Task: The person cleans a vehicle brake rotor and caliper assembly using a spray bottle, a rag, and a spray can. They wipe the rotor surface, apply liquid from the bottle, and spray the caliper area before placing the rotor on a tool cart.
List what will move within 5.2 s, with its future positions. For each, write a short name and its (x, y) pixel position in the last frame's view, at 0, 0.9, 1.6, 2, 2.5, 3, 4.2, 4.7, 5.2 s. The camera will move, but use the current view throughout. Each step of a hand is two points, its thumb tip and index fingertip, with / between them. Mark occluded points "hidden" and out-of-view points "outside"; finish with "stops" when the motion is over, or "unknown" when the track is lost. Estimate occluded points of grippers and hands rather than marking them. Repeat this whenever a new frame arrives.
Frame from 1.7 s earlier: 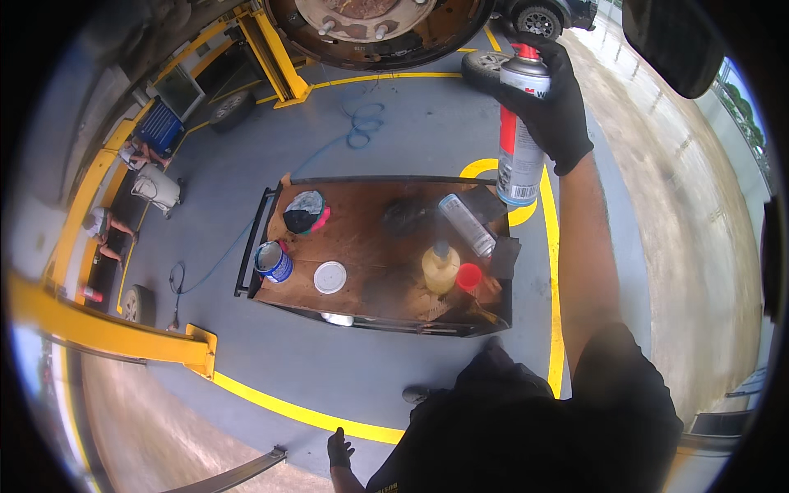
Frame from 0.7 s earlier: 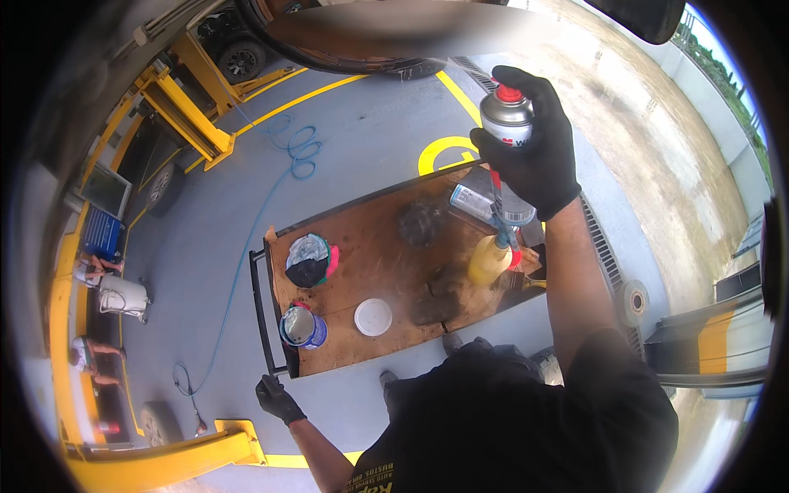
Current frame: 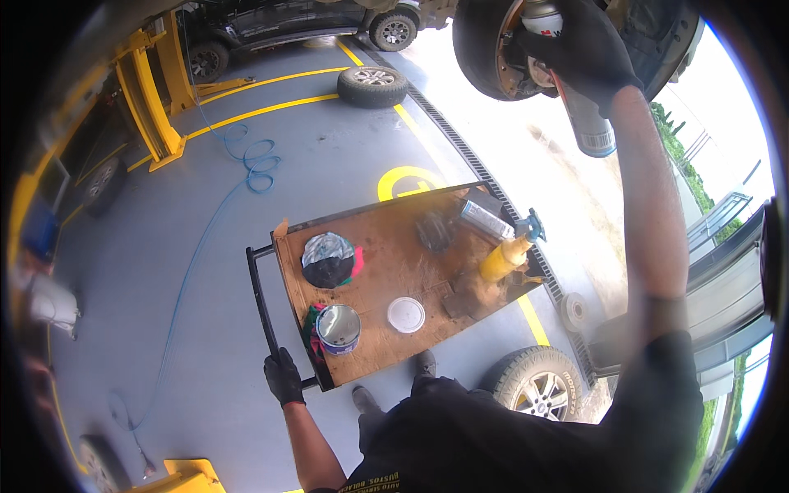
aerosol can with red nozzle: (573, 84) (514, 151) (538, 267) (452, 310) (346, 253) (354, 296) hidden hidden hidden
left hand: (282, 347)/(278, 358) (284, 347)/(280, 359) (272, 346)/(270, 357) (373, 340)/(349, 305) (328, 265)/(304, 229) (311, 281)/(274, 265) (613, 261)/(615, 255) (588, 315)/(583, 312) (568, 328)/(559, 324)
right hand: (533, 39)/outside (512, 151)/(502, 121) (530, 265)/(573, 239) (424, 324)/(447, 283) (491, 352)/(502, 329) (500, 445)/(501, 445) (554, 400)/(548, 409) (596, 396)/(594, 401) (590, 436)/(585, 443)

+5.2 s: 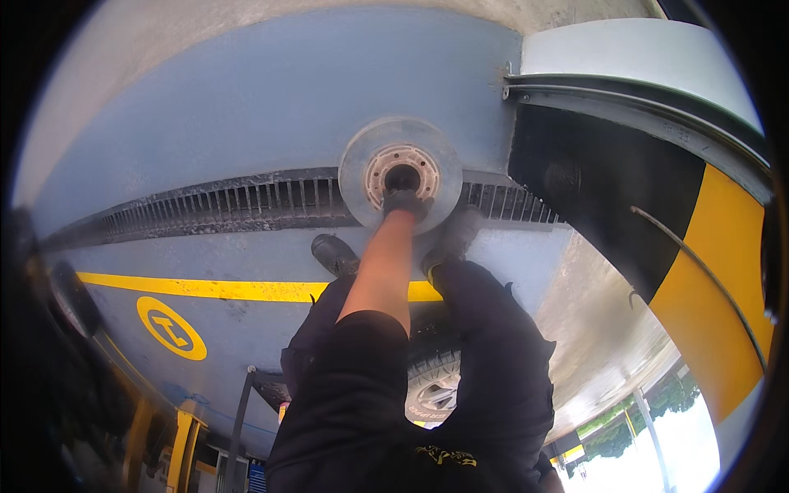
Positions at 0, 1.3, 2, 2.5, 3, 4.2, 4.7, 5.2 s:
metal brake drum: (401, 175) outside outside outside outside outside stops
left hand: (431, 202)/(409, 194) outside outside outside outside outside outside outside
right hand: (526, 453)/(529, 447) outside outside outside outside outside stops

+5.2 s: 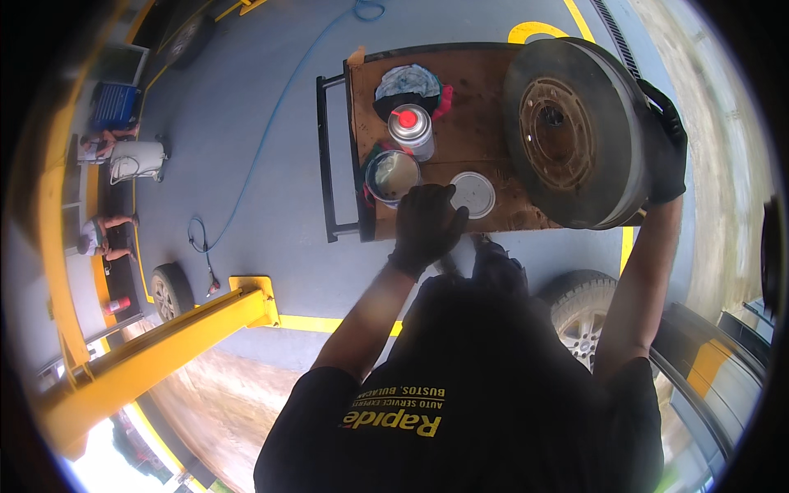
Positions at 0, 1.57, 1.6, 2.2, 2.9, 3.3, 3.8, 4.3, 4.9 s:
metal brake drum: (576, 133) (546, 129) (548, 127) (566, 123) (573, 129) (575, 130) (574, 129) (568, 132) (537, 128)
round white plastic lid: (471, 195) (471, 195) (471, 195) (471, 195) (373, 171) (398, 168) (403, 168) (391, 176) (391, 176)
round foil seal of grease tub: (393, 175) (371, 106) (374, 106) (362, 130) stops
left hand: (457, 209)/(447, 186) (364, 136)/(369, 135) (366, 136)/(371, 135) (464, 210)/(451, 182) (396, 187)/(359, 149) (411, 177)/(380, 144) (412, 174)/(383, 146) (318, 146)/(304, 128) (558, 121)/(486, 58)
right hand: (640, 106)/(635, 83) (573, 90)/(573, 62) (576, 88)/(576, 61) (620, 86)/(614, 69) (627, 91)/(622, 75) (626, 90)/(622, 74) (625, 91)/(620, 77) (618, 89)/(613, 72) (718, 194)/(706, 151)

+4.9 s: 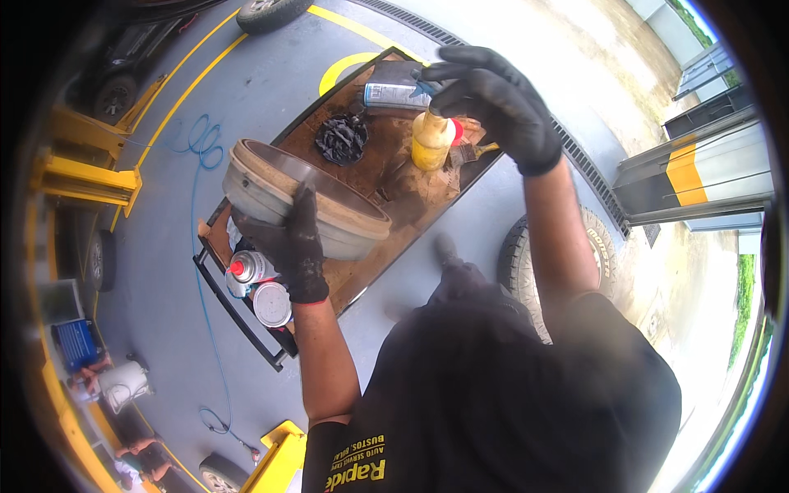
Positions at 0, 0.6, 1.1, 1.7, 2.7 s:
metal brake drum: (308, 200) (315, 154) (298, 168) stops
small dark sandpaper piece: hidden (451, 99) (451, 99) (475, 81) hidden
left hand: (310, 184)/(244, 185) (303, 137)/(257, 132) (265, 167)/(222, 141) (278, 178)/(226, 157) (301, 167)/(241, 142)
right hand: (477, 74)/(440, 56) (489, 152)/(482, 137) (488, 162)/(481, 142) (470, 86)/(471, 89) (371, 251)/(332, 239)

